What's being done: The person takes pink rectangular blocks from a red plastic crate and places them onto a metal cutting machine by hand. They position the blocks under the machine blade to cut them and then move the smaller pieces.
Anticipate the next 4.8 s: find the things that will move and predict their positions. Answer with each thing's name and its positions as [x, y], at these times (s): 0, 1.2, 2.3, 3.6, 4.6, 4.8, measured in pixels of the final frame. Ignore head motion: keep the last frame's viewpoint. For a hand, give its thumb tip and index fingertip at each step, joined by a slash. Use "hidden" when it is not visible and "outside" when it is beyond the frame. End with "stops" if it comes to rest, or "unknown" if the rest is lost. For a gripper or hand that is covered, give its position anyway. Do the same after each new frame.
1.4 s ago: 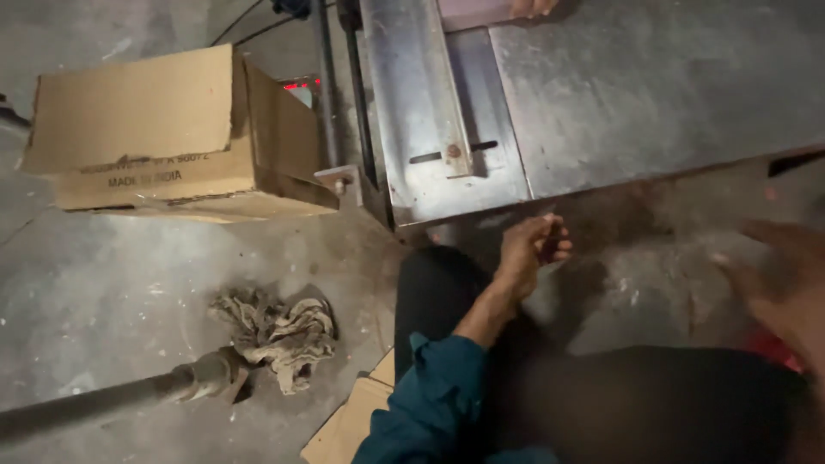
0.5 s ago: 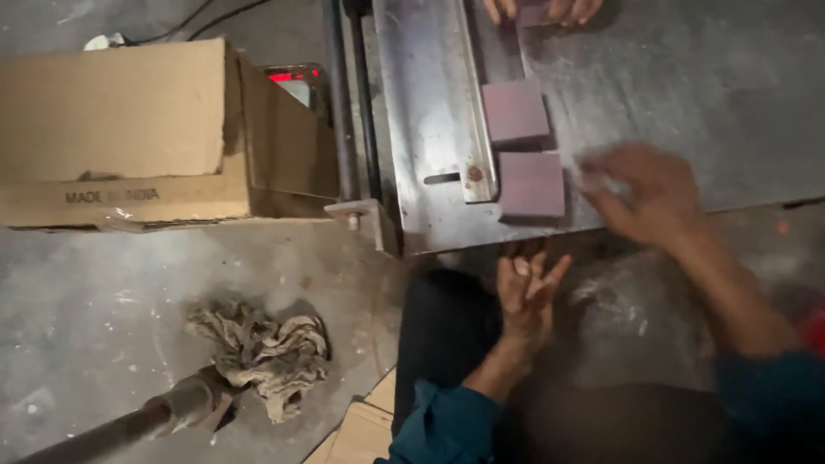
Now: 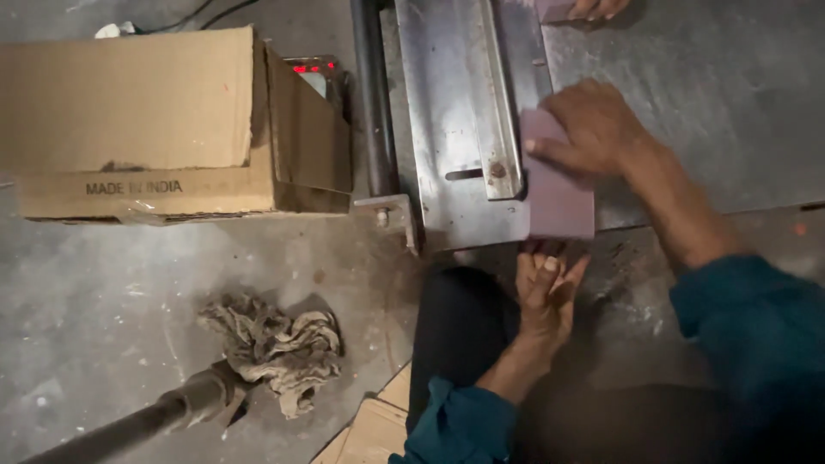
pink block: [562, 206] outside outside hidden hidden hidden
pink block: [547, 137] outside outside stops
left hand: [551, 263]/[543, 241] outside/[752, 455] outside [673, 384]/[667, 364] [602, 235]/[610, 234] [577, 218]/[600, 223]
right hand: [532, 150]/[546, 112] outside outside outside [638, 294]/[638, 266] [644, 291]/[644, 264]

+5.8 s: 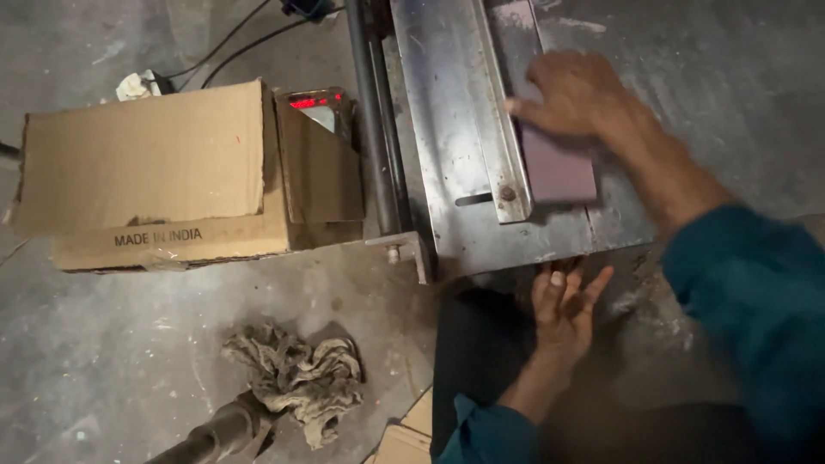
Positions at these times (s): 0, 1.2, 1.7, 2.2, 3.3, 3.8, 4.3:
pink block: [561, 174] [811, 423] [810, 425] outside outside outside outside
pink block: [541, 126] outside outside outside outside outside outside
left hand: [557, 281]/[561, 255] [660, 359]/[675, 346] [664, 353]/[672, 341] [669, 357]/[682, 345] [666, 350]/[678, 343] outside outside
right hand: [509, 107]/[537, 83] outside outside outside outside outside outside

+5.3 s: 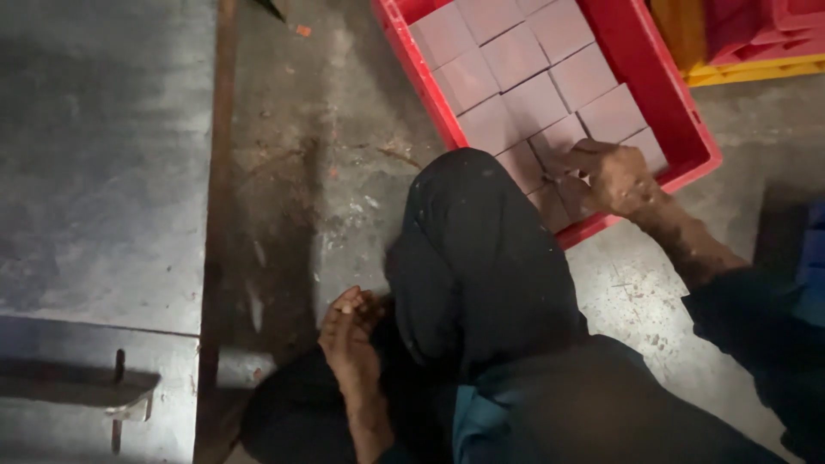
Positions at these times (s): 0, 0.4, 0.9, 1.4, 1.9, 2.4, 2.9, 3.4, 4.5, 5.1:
tiny thin sliver: hidden hidden [510, 94] [347, 211] [311, 287] [306, 285] [302, 287] [308, 292] [319, 271] [323, 274]
left hand: [345, 304]/[353, 289] [340, 305]/[348, 292] [345, 305]/[353, 293] [353, 294]/[341, 281] [317, 291]/[309, 277] [310, 293]/[312, 284] [304, 295]/[307, 287] [310, 293]/[315, 287] [329, 279]/[328, 272] [331, 280]/[332, 273]
right hand: [565, 175]/[560, 163] [552, 169]/[551, 164] [531, 93]/[524, 88] [369, 198]/[360, 193] [311, 281]/[303, 274] [309, 284]/[302, 273] [310, 287]/[300, 278] [309, 292]/[296, 289] [320, 276]/[312, 264] [320, 279]/[315, 265]

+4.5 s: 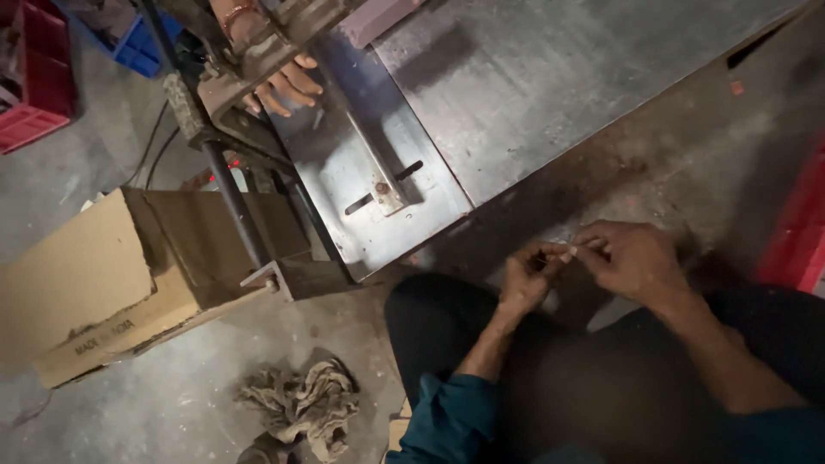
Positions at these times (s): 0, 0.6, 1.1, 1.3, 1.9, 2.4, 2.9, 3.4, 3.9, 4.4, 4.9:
left hand: [565, 257]/[565, 252] [571, 260]/[570, 256] [573, 258]/[570, 256] [573, 257]/[569, 255] [573, 260]/[569, 257] [572, 252]/[569, 252] [566, 238]/[562, 235] [568, 247]/[564, 245] stops

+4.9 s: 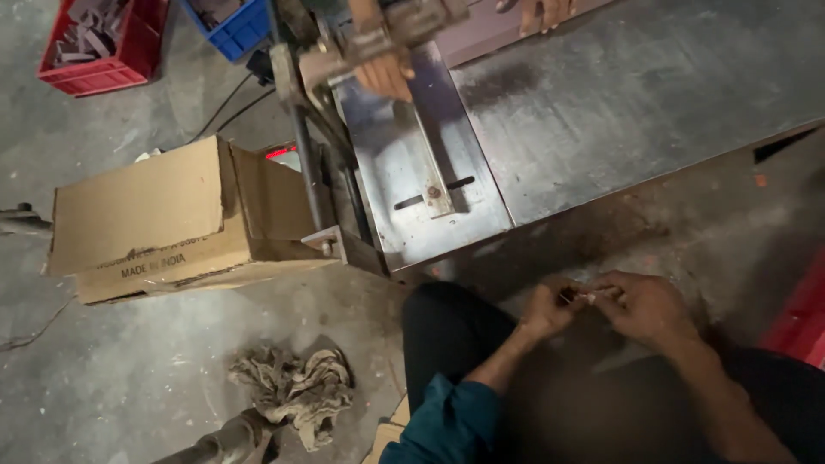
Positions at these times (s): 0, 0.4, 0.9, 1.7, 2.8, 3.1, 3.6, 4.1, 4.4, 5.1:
pink block: hidden hidden hidden hidden hidden hidden [429, 52] [429, 52] [429, 52] [479, 183]
pink block: hidden hidden hidden hidden hidden hidden [416, 21] [416, 21] [416, 21] [449, 143]
left hand: [590, 298]/[583, 292] [593, 298]/[589, 293] [587, 301]/[588, 297] [589, 303]/[586, 296] [589, 306]/[585, 298] [591, 307]/[587, 300] [592, 309]/[590, 300] [587, 309]/[584, 300] [548, 262]/[546, 257] [489, 260]/[487, 240]
right hand: [595, 298]/[596, 284] [600, 299]/[598, 282] [605, 302]/[604, 290] [605, 304]/[602, 288] [596, 308]/[591, 292] [593, 307]/[591, 293] [594, 307]/[592, 293] [588, 308]/[589, 295] [582, 301]/[586, 286] [422, 128]/[433, 113]

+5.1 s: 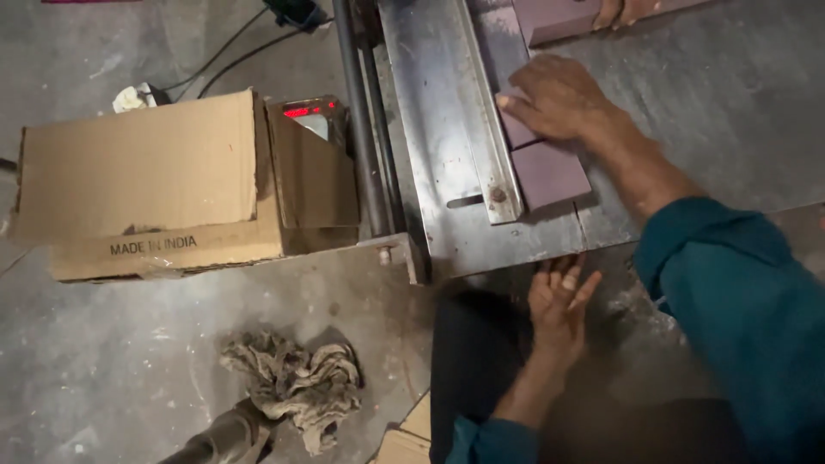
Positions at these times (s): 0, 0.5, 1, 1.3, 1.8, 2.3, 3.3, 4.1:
pink block: [550, 174] [574, 297] [647, 420] outside outside outside outside hidden
pink block: [523, 119] [604, 235] [815, 452] outside outside outside outside hidden
left hand: [570, 277]/[557, 246] [553, 295]/[567, 280] [675, 425]/[685, 409] outside outside/[717, 458] outside/[694, 437] [621, 366]/[612, 343] [650, 342]/[648, 330]
right hand: [506, 98]/[519, 80] [596, 237]/[628, 206] outside outside outside unknown

